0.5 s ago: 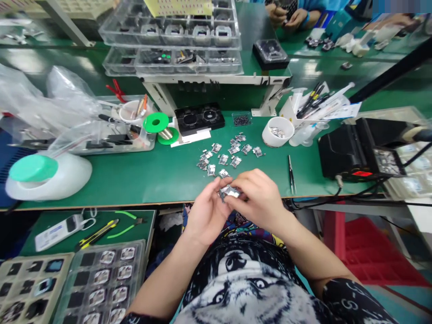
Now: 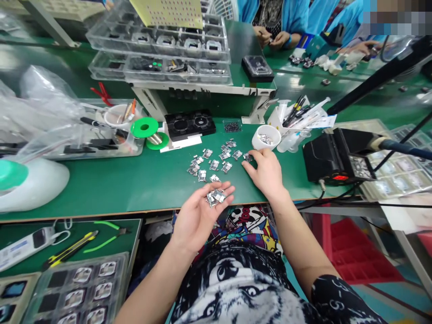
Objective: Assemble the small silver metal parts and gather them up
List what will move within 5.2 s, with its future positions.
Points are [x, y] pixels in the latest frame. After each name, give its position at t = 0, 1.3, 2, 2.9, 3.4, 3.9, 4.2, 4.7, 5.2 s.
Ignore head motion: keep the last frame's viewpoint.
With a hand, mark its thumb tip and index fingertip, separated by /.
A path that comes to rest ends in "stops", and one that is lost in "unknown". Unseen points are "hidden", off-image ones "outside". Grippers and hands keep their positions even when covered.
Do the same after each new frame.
bunch of small silver metal parts: [216, 196] [204, 196] [205, 196] [204, 196] [187, 195] [190, 196] [186, 196] [169, 193] [172, 193]
small silver metal part: [215, 178] [215, 178] [215, 178] [215, 178] [212, 176] [208, 178] [196, 184] hidden hidden
left hand: [210, 184]/[219, 183] [197, 183]/[208, 182] [202, 186]/[211, 182] [200, 185]/[208, 183] [179, 188]/[188, 182] [181, 185]/[190, 181] [179, 184]/[187, 180] [160, 184]/[169, 179] [164, 184]/[172, 179]
right hand: [245, 160]/[249, 153] [226, 172]/[230, 166] [219, 173]/[226, 167] [222, 172]/[228, 171] [211, 182]/[214, 174] [210, 179]/[211, 177] [199, 177]/[197, 178] [203, 180]/[203, 170] [200, 181]/[203, 172]

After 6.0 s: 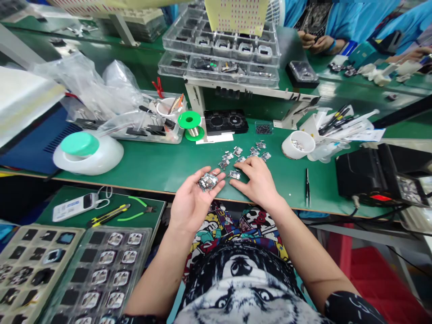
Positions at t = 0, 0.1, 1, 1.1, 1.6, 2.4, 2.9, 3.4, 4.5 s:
bunch of small silver metal parts: [208, 181] [207, 182] [215, 184] [209, 183] [203, 182] [210, 185] [224, 176] [224, 179] [216, 182]
left hand: [203, 172]/[209, 170] [202, 173]/[208, 170] [199, 170]/[215, 170] [193, 170]/[209, 170] [191, 170]/[203, 169] [205, 173]/[213, 173] [223, 163]/[227, 164] [228, 169]/[228, 165] [217, 172]/[218, 171]
right hand: [231, 179]/[234, 166] [232, 178]/[234, 170] [224, 173]/[221, 169] [232, 164]/[227, 156] [225, 170]/[226, 167] [229, 166]/[228, 165] [236, 157]/[237, 162] [238, 156]/[232, 159] [238, 162]/[235, 160]

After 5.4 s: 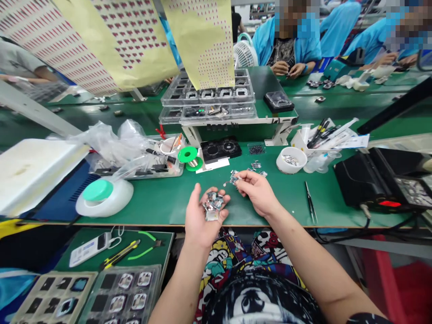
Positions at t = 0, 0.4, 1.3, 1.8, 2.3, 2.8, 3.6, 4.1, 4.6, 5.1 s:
bunch of small silver metal parts: [213, 203] [226, 193] [213, 196] [212, 190] [225, 193] [215, 187] [220, 188] [225, 188] stops
left hand: [206, 185]/[216, 189] [222, 178]/[227, 180] [210, 182]/[213, 182] [206, 176]/[213, 174] [222, 177]/[229, 177] [211, 173]/[219, 176] [214, 172]/[223, 174] [222, 172]/[229, 176] stops
right hand: [235, 182]/[235, 179] [234, 187]/[228, 184] [228, 191]/[228, 177] [230, 178]/[239, 171] [229, 180]/[228, 172] [242, 183]/[238, 176] [235, 173]/[235, 170] [244, 161]/[240, 161] [253, 179]/[248, 177] [251, 181]/[250, 180]

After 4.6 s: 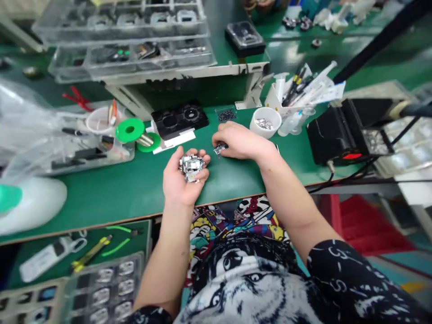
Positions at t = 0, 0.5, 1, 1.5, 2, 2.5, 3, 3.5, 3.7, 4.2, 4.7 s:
right hand: [223, 151]/[217, 150] [221, 153]/[220, 152] [197, 142]/[201, 138] [218, 131]/[211, 131] [226, 145]/[224, 144] [219, 143]/[218, 142] [219, 155]/[219, 145] [228, 156]/[233, 147] [226, 157]/[228, 152] [221, 153]/[223, 150] [199, 156]/[198, 144]

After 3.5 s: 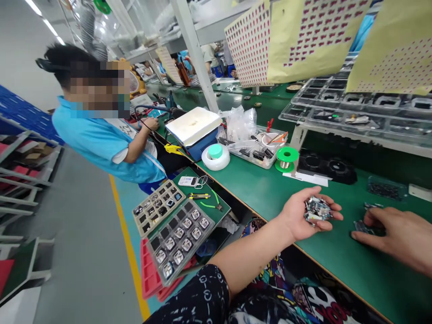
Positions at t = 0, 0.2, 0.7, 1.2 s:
left hand: [321, 190]/[330, 201] [321, 190]/[330, 201] [320, 191]/[329, 201] [328, 195]/[334, 205]
right hand: [353, 232]/[368, 229] [351, 231]/[358, 228] [350, 224]/[353, 222] [341, 214]/[341, 202]

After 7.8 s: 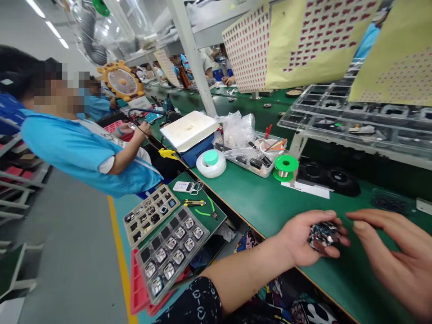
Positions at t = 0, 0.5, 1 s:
bunch of small silver metal parts: [324, 235] [321, 230] [318, 223]
left hand: [334, 215]/[339, 223] [328, 209]/[334, 218] [308, 197]/[327, 211]
right hand: [355, 227]/[350, 219] [366, 214]/[357, 201] [336, 209]/[341, 208]

